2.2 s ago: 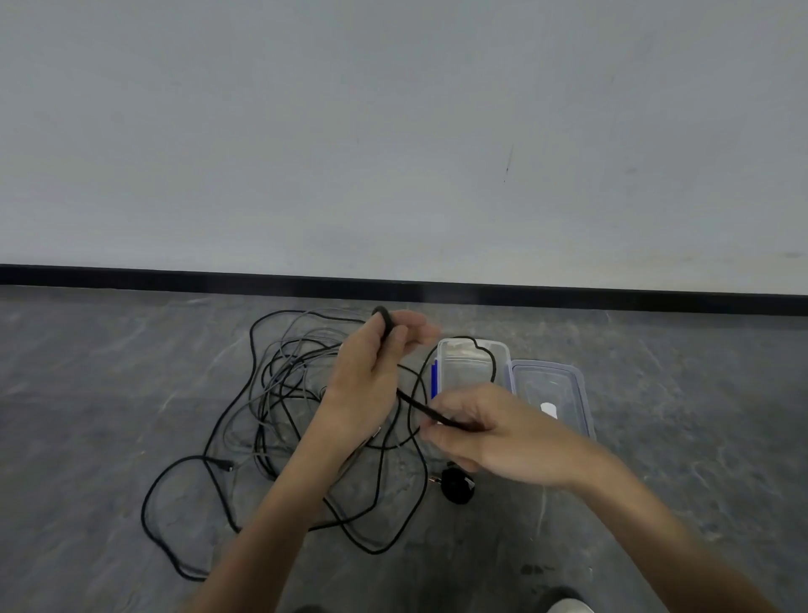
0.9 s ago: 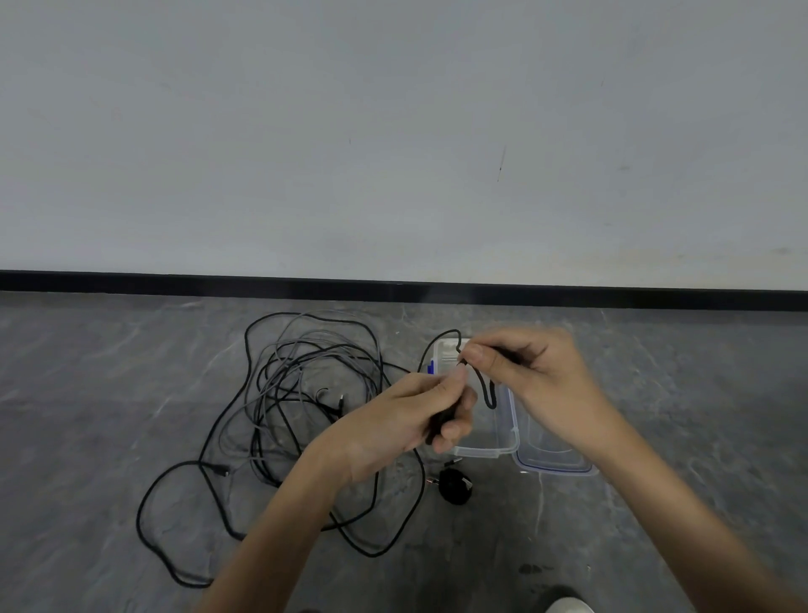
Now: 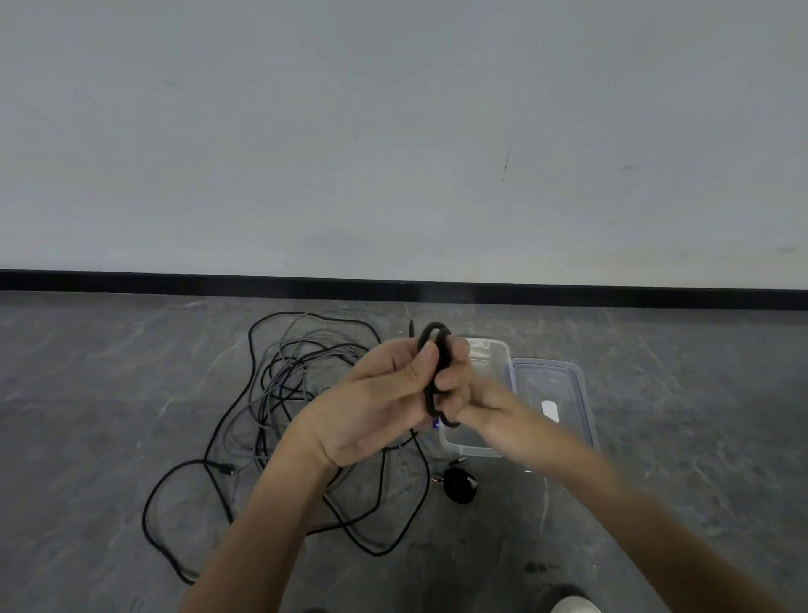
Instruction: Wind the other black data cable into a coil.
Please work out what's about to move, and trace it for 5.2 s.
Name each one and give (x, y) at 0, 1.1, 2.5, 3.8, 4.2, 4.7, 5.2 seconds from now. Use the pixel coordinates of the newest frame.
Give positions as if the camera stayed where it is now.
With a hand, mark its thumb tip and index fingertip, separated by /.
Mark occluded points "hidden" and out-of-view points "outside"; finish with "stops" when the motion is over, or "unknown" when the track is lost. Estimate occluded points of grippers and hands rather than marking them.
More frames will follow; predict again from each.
black data cable: (441, 360) (408, 376) (450, 398) (490, 409) (461, 401) (488, 405) (484, 399)
left hand: (451, 348)/(475, 365) (411, 309)/(432, 338) (468, 341)/(474, 416) (474, 349)/(476, 409) (484, 355)/(488, 410) (477, 364)/(489, 413) (483, 364)/(499, 405)
right hand: (435, 394)/(426, 410) (408, 451)/(416, 456) (470, 364)/(448, 341) (469, 357)/(457, 352) (472, 363)/(458, 354) (469, 363)/(457, 363) (477, 361)/(459, 356)

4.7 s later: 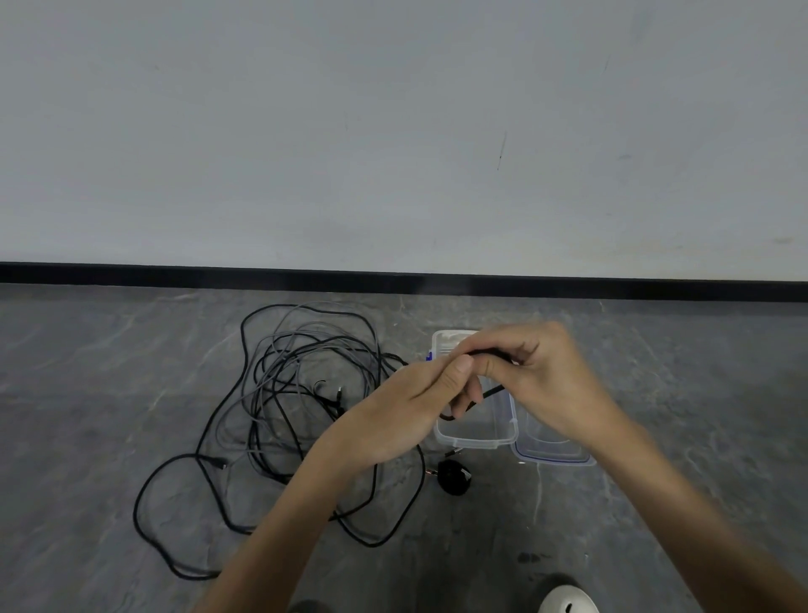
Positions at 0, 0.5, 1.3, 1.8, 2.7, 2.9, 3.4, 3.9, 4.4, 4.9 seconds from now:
black data cable: (480, 397) (476, 391) (432, 359) (399, 333) (374, 356) (397, 326) (443, 391) (449, 393) (437, 353) (408, 332)
left hand: (469, 355)/(481, 405) (475, 355)/(491, 397) (436, 312)/(451, 346) (397, 293)/(417, 308) (366, 280)/(389, 320) (415, 319)/(426, 361) (451, 334)/(479, 403) (470, 344)/(482, 404) (441, 314)/(451, 374) (409, 298)/(422, 352)
right hand: (461, 355)/(449, 354) (469, 352)/(450, 348) (442, 370)/(425, 381) (413, 405)/(400, 416) (417, 397)/(406, 424) (416, 392)/(412, 416) (459, 351)/(457, 362) (466, 344)/(445, 345) (466, 339)/(439, 337) (446, 337)/(420, 350)

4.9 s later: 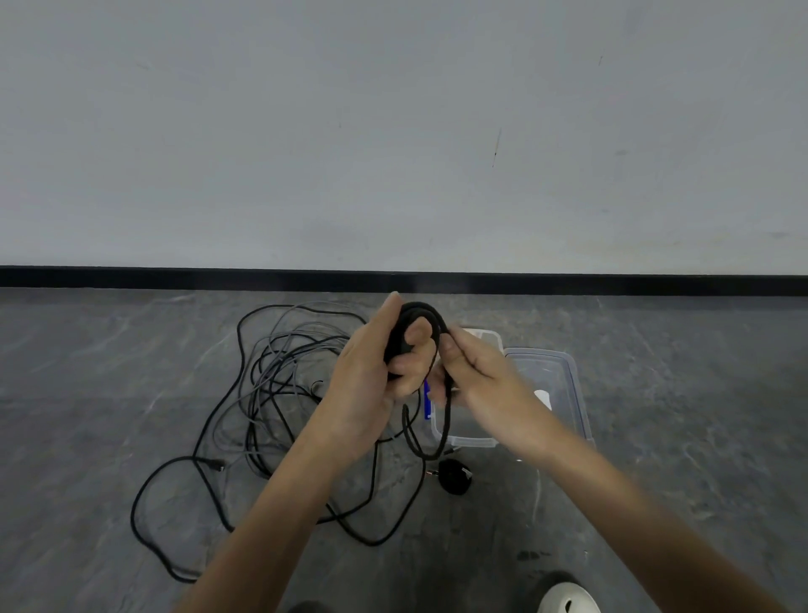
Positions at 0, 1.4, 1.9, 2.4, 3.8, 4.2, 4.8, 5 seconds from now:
black data cable: (401, 331) (355, 310) (433, 389) (433, 388) (399, 341) (379, 330) (337, 327) (337, 329)
left hand: (401, 297)/(415, 352) (383, 294)/(387, 330) (437, 335)/(429, 417) (447, 331)/(461, 409) (407, 297)/(412, 334) (372, 287)/(376, 314) (308, 279)/(334, 301) (305, 277)/(334, 310)
right hand: (440, 336)/(415, 349) (385, 410)/(369, 421) (421, 402)/(409, 422) (450, 366)/(449, 361) (452, 352)/(436, 377) (420, 386)/(413, 396) (412, 395)/(387, 397) (401, 416)/(368, 380)

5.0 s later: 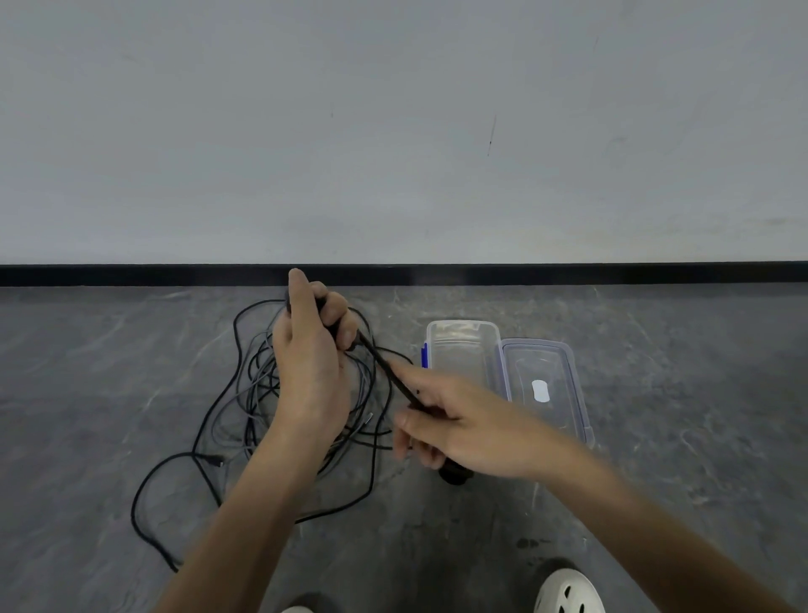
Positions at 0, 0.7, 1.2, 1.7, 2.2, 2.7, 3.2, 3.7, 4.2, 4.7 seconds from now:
black data cable: (331, 321) (295, 296) (414, 367) (423, 404) (432, 396) (438, 382) (433, 367) (427, 352) (394, 330) (383, 321)
left hand: (297, 269)/(327, 301) (309, 264)/(329, 313) (423, 314)/(416, 387) (438, 326)/(449, 418) (456, 347)/(464, 409) (451, 343)/(448, 408) (442, 325)/(438, 389) (409, 295)/(423, 346) (381, 277)/(410, 320) (381, 276)/(398, 309)
right hand: (397, 408)/(364, 372) (384, 391)/(373, 408) (408, 390)/(389, 407) (424, 376)/(448, 360) (447, 361)/(454, 352) (464, 341)/(460, 341) (462, 306)/(477, 356) (443, 319)/(413, 367) (437, 331)/(432, 376) (413, 372)/(396, 380)

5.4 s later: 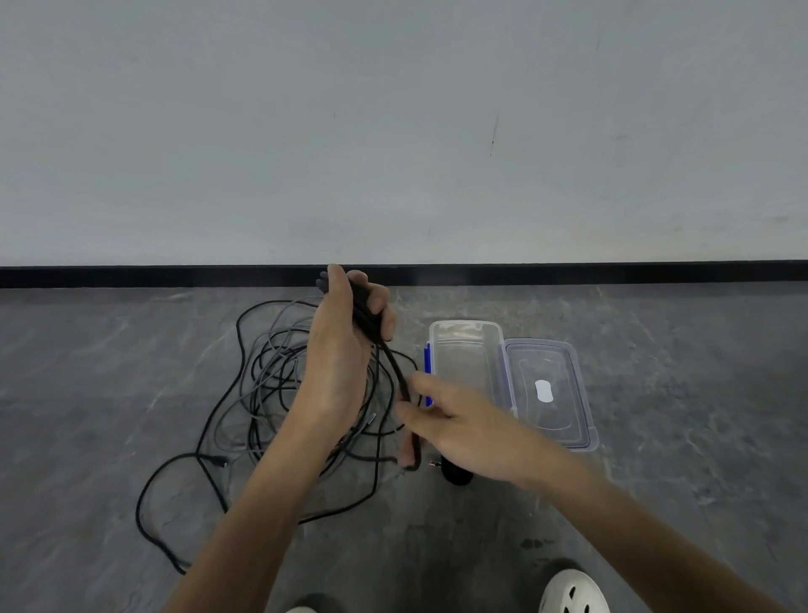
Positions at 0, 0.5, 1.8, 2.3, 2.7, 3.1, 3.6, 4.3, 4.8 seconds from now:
black data cable: (364, 312) (363, 323) (444, 399) (426, 371) (421, 359) (397, 335) (389, 334) (444, 389) (436, 389)
left hand: (335, 261)/(372, 284) (346, 268)/(383, 283) (473, 347)/(472, 419) (449, 327)/(440, 387) (432, 312)/(433, 369) (374, 273)/(399, 323) (368, 271)/(389, 322) (468, 349)/(470, 410) (452, 361)/(468, 399)
right hand: (392, 401)/(394, 419) (400, 392)/(402, 413) (459, 359)/(458, 349) (463, 340)/(448, 331) (456, 328)/(444, 350) (450, 357)/(422, 353) (450, 343)/(442, 365) (486, 303)/(483, 335) (508, 306)/(497, 323)

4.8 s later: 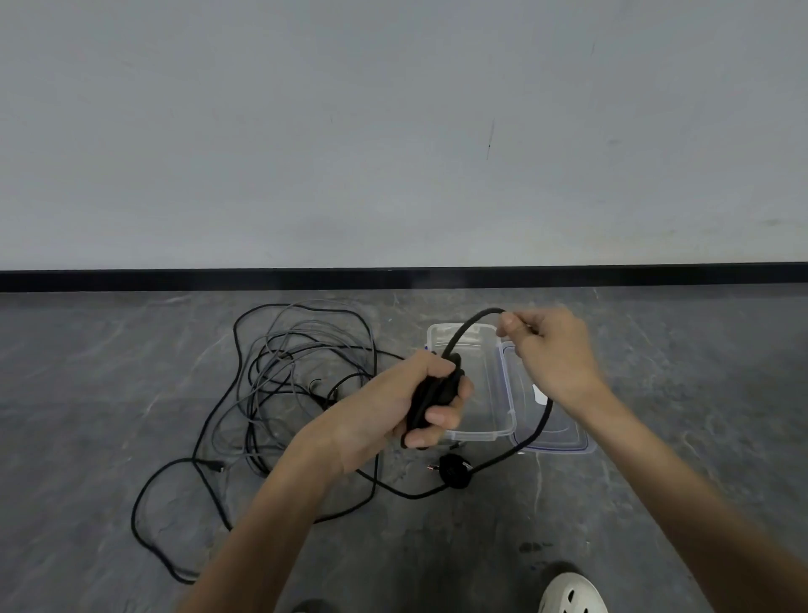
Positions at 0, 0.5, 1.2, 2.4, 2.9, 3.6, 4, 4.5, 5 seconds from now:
black data cable: (433, 393) (398, 338) (367, 318) (356, 315) (377, 326) (444, 409) (437, 412) (421, 383) (424, 383)
left hand: (449, 366)/(465, 403) (402, 291)/(421, 339) (397, 288)/(394, 350) (383, 292)/(404, 333) (404, 301)/(424, 353) (465, 339)/(505, 415) (483, 380)/(465, 418) (453, 351)/(435, 390) (458, 351)/(452, 391)
right hand: (504, 310)/(494, 326) (440, 368)/(439, 397) (397, 417)/(385, 419) (391, 417)/(420, 449) (395, 406)/(409, 423) (448, 380)/(454, 368) (454, 368)/(469, 357) (442, 348)/(435, 327) (445, 344)/(427, 333)

